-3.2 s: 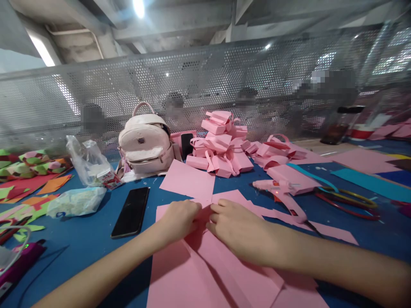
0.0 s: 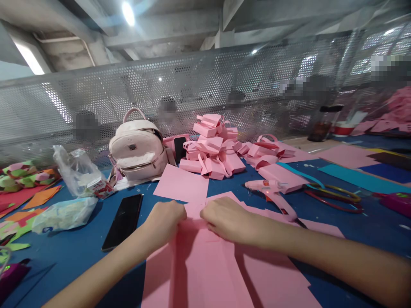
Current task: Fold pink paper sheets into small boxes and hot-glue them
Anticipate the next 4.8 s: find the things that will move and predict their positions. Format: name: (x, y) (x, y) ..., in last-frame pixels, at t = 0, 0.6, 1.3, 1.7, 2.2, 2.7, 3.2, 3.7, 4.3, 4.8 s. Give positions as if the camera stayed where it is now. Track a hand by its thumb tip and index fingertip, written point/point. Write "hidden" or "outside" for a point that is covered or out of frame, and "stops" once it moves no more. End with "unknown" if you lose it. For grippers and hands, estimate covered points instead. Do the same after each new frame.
partly folded pink paper box: (207, 265) (196, 261) (201, 251) (202, 250) (206, 245) (209, 252) (191, 235) (190, 209) (178, 195) (180, 191)
left hand: (169, 223)/(175, 229) (186, 213)/(191, 222) (180, 215)/(185, 220) (190, 222)/(186, 228) (177, 219)/(183, 223) (172, 220)/(179, 228) (176, 181)/(181, 179) (148, 201)/(154, 183) (182, 212)/(188, 201) (177, 194)/(180, 198)
right hand: (213, 220)/(214, 227) (204, 212)/(209, 221) (209, 212)/(213, 221) (197, 216)/(206, 222) (214, 211)/(210, 215) (215, 219)/(208, 219) (207, 195)/(203, 197) (228, 213)/(211, 183) (210, 228)/(199, 200) (219, 217)/(197, 207)

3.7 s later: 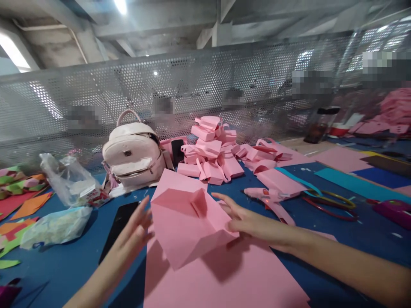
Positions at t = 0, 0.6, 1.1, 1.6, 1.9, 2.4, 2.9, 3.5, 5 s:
partly folded pink paper box: (189, 224) (177, 209) (179, 204) (191, 205) (197, 210) (197, 212) (198, 220) (195, 214) (195, 222)
left hand: (145, 223)/(152, 196) (181, 233)/(187, 214) (176, 209)/(179, 211) (170, 197)/(178, 193) (198, 222)/(176, 183) (200, 227)/(176, 187) (200, 247)/(173, 193) (193, 245)/(162, 196) (181, 218)/(182, 222)
right hand: (229, 230)/(210, 193) (211, 251)/(199, 212) (219, 235)/(197, 224) (210, 223)/(212, 225) (203, 217)/(205, 220) (206, 227)/(204, 223) (209, 233)/(208, 229) (224, 231)/(212, 232) (209, 217)/(212, 224)

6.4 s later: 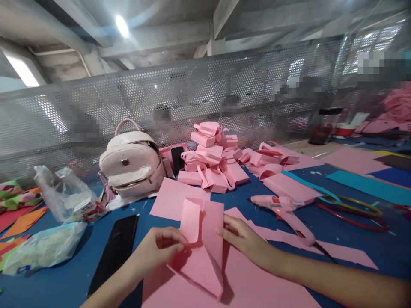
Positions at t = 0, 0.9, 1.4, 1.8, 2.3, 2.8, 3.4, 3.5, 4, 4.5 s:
partly folded pink paper box: (200, 246) (204, 260) (200, 251) (201, 254) (198, 247) (194, 236) (196, 232) (197, 231) (199, 240) (192, 250)
left hand: (188, 244)/(188, 247) (199, 263)/(195, 235) (191, 253)/(196, 245) (196, 256)/(201, 247) (189, 246)/(186, 261) (191, 255)/(200, 239) (198, 276)/(198, 236) (197, 274)/(196, 234) (195, 272)/(192, 235) (188, 265)/(184, 235)
right hand: (211, 228)/(210, 232) (209, 231)/(202, 226) (210, 232)/(210, 231) (215, 254)/(212, 257) (217, 251)/(218, 249) (198, 266)/(199, 277) (201, 256)/(193, 253) (198, 261)/(192, 254) (192, 246)/(182, 219) (176, 229)/(184, 237)

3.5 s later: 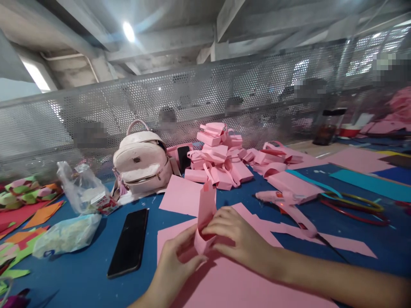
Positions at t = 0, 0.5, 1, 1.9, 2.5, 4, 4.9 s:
partly folded pink paper box: (207, 221) (210, 227) (204, 236) (197, 248) (193, 218) (212, 215) (214, 208)
left hand: (208, 257)/(206, 223) (206, 255)/(203, 224) (201, 249)/(195, 225) (199, 254)/(204, 225) (194, 244)/(194, 230) (199, 232)/(192, 213) (210, 232)/(199, 235)
right hand: (209, 247)/(203, 240) (204, 231)/(195, 208) (189, 217)/(196, 225) (187, 228)/(190, 237) (223, 228)/(223, 214) (229, 249)/(211, 241) (229, 229)/(222, 229)

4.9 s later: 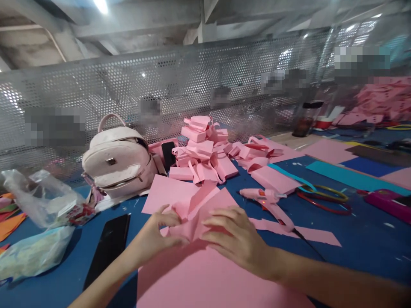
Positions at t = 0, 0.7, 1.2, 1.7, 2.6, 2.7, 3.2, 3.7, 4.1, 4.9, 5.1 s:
partly folded pink paper box: (196, 214) (212, 225) (211, 236) (201, 245) (204, 241) (204, 241) (194, 247) (188, 240) (192, 240) (191, 249) (191, 259)
left hand: (191, 240)/(179, 245) (206, 250)/(197, 257) (209, 270)/(204, 282) (205, 266)/(204, 246) (188, 252)/(202, 232) (188, 252)/(202, 232) (186, 253)/(199, 240) (183, 250)/(183, 220) (185, 261)/(181, 224) (189, 290)/(186, 227) (178, 282)/(189, 246)
right hand: (210, 238)/(203, 237) (216, 247)/(212, 255) (214, 258)/(214, 263) (204, 250)/(206, 255) (204, 250)/(210, 256) (204, 252)/(211, 257) (195, 252)/(198, 258) (194, 239)/(197, 243) (199, 240)/(200, 245) (193, 250)/(202, 249) (196, 256)/(201, 256)

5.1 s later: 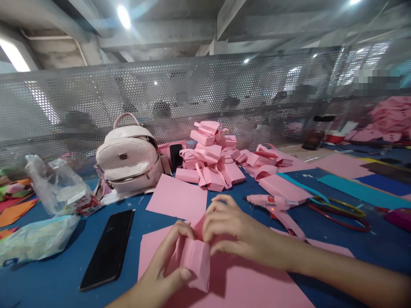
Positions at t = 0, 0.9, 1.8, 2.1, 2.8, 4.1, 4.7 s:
partly folded pink paper box: (199, 254) (203, 252) (209, 271) (202, 275) stops
left hand: (187, 273)/(197, 243) (196, 265)/(205, 231) (184, 251)/(201, 232) (193, 266)/(204, 234) (195, 277)/(205, 241) (201, 271)/(209, 256) (202, 267)/(207, 256)
right hand: (204, 252)/(210, 253) (199, 245)/(207, 245) (218, 245)/(202, 259) (210, 265)/(222, 274) unknown

